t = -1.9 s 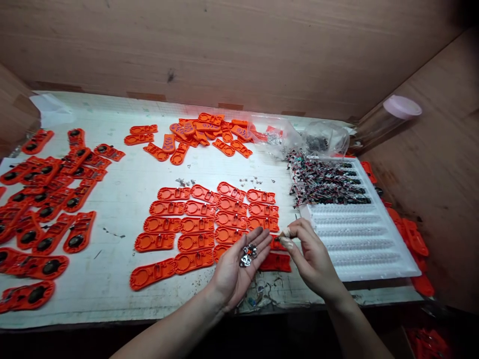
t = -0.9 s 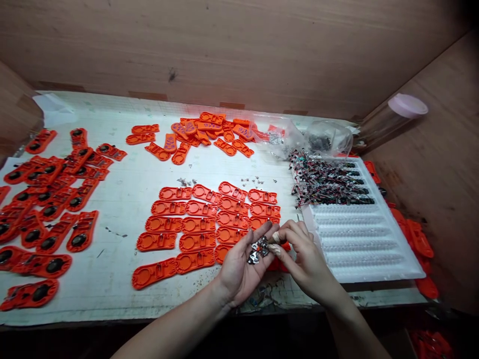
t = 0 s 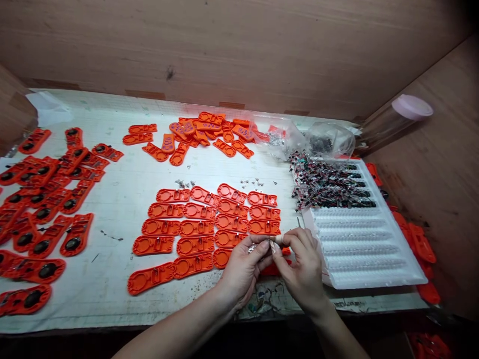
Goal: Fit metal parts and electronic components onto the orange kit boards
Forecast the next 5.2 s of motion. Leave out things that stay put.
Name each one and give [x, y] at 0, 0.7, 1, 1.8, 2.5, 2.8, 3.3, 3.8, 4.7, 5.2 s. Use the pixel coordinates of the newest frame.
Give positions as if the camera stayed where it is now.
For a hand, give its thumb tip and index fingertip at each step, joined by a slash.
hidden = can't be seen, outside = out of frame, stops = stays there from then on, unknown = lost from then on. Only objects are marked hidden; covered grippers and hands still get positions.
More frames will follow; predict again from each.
handful of small metal contacts: [251, 249] [248, 242] [248, 239] [248, 239] [247, 238] stops
small metal contact: [272, 240] [275, 227] [270, 226] [270, 231] [271, 226] [270, 226] [269, 226] hidden hidden hidden
left hand: [272, 243]/[269, 241] [248, 226]/[261, 222] [246, 223]/[256, 219] [246, 223]/[257, 218] [244, 223]/[255, 218] [244, 223]/[256, 218] [245, 224]/[255, 218] [244, 224]/[255, 218] [262, 230]/[259, 232] [244, 224]/[253, 218]
right hand: [278, 245]/[276, 247] [281, 229]/[278, 231] [275, 228]/[271, 229] [275, 236]/[267, 232] [274, 231]/[271, 233] [274, 231]/[271, 232] [274, 233]/[268, 233] [274, 236]/[272, 233] [272, 230]/[272, 231] [279, 232]/[274, 232]

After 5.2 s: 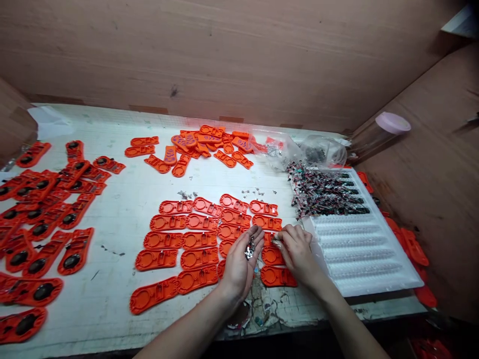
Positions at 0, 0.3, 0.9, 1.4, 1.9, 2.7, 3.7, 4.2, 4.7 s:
handful of small metal contacts: [249, 249] [251, 251] [253, 251] [252, 252] [253, 252] [259, 254] [254, 243] stops
small metal contact: hidden hidden hidden hidden hidden [262, 240] [277, 223] [274, 223] [270, 226]
left hand: [249, 234]/[257, 228] [250, 235]/[259, 229] [252, 235]/[260, 229] [253, 236]/[260, 229] [252, 235]/[261, 229] [250, 231]/[268, 229] [248, 228]/[260, 221] stops
right hand: [282, 240]/[277, 241] [282, 242]/[274, 241] [284, 241]/[278, 241] [275, 242]/[272, 243] [279, 243]/[273, 244] [280, 245]/[267, 240] [282, 227]/[277, 226] [280, 227]/[275, 228] [274, 229]/[271, 232]

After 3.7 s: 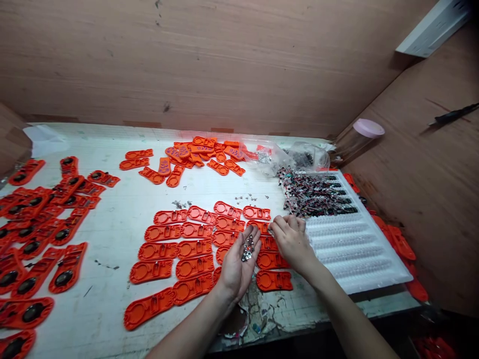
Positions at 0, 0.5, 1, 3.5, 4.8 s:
handful of small metal contacts: [248, 248] [247, 248] [246, 249] hidden [240, 223]
right hand: [275, 230]/[271, 230] [273, 231]/[269, 232] [268, 233]/[265, 236] [256, 255]/[258, 253] [263, 212]/[261, 214]

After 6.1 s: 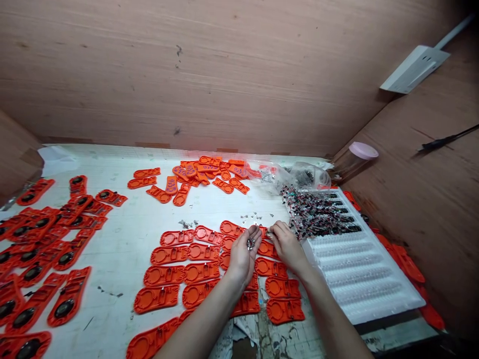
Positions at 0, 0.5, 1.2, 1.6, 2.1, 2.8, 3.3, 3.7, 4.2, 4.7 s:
handful of small metal contacts: [250, 243] [248, 242] [252, 247] [249, 261] [238, 280] [212, 245] [215, 244] stops
small metal contact: hidden hidden hidden hidden [248, 270] [248, 242] [236, 229] [235, 230] [239, 231] [237, 233]
left hand: [249, 231]/[255, 227] [247, 230]/[253, 226] [251, 233]/[258, 229] [238, 240]/[257, 232] [225, 258]/[243, 246] [206, 231]/[217, 221] [212, 230]/[220, 223] [211, 230]/[220, 223] [214, 233]/[222, 227] [215, 233]/[223, 226]
right hand: [272, 233]/[269, 237] [270, 232]/[267, 236] [274, 245]/[269, 244] [283, 250]/[279, 248] [259, 266]/[257, 270] [257, 241]/[253, 247] [238, 230]/[236, 235] [238, 231]/[236, 237] [241, 232]/[239, 237] [241, 235]/[239, 243]

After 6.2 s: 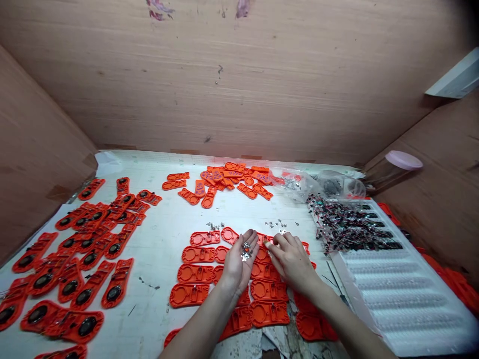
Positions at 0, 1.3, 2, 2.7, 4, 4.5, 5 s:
handful of small metal contacts: [245, 252] [250, 261] [251, 262] [252, 262] [254, 260] [270, 270] [283, 288]
left hand: [243, 236]/[251, 230] [248, 244]/[258, 239] [248, 245]/[258, 240] [249, 245]/[259, 240] [251, 242]/[264, 237] [264, 242]/[285, 239] [274, 259]/[296, 253]
right hand: [271, 251]/[265, 246] [279, 257]/[276, 262] [278, 261]/[274, 268] [278, 263]/[272, 265] [282, 268]/[276, 266] [285, 266]/[285, 274] [295, 291]/[298, 296]

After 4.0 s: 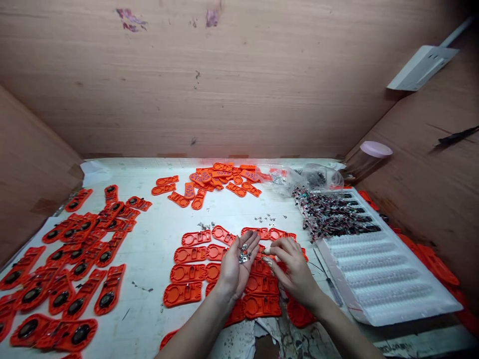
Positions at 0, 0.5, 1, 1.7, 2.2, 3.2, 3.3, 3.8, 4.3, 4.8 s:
handful of small metal contacts: [243, 254] [257, 261] [269, 276] [282, 283] [281, 286] [280, 292] [275, 294] [264, 298] [254, 290] hidden
left hand: [240, 237]/[252, 232] [250, 235]/[269, 231] [260, 250]/[280, 243] [269, 254]/[299, 253] [346, 264]/[348, 261] [269, 265]/[292, 259] [263, 268]/[286, 260] [250, 270]/[273, 261] [241, 268]/[259, 253] [266, 276]/[268, 273]
right hand: [269, 259]/[264, 257] [269, 255]/[269, 263] [279, 277]/[281, 281] [380, 254]/[380, 252] [352, 263]/[353, 262] [339, 279]/[333, 273] [316, 291]/[309, 288] [285, 288]/[281, 292] [267, 296]/[263, 295] [279, 277]/[271, 273]

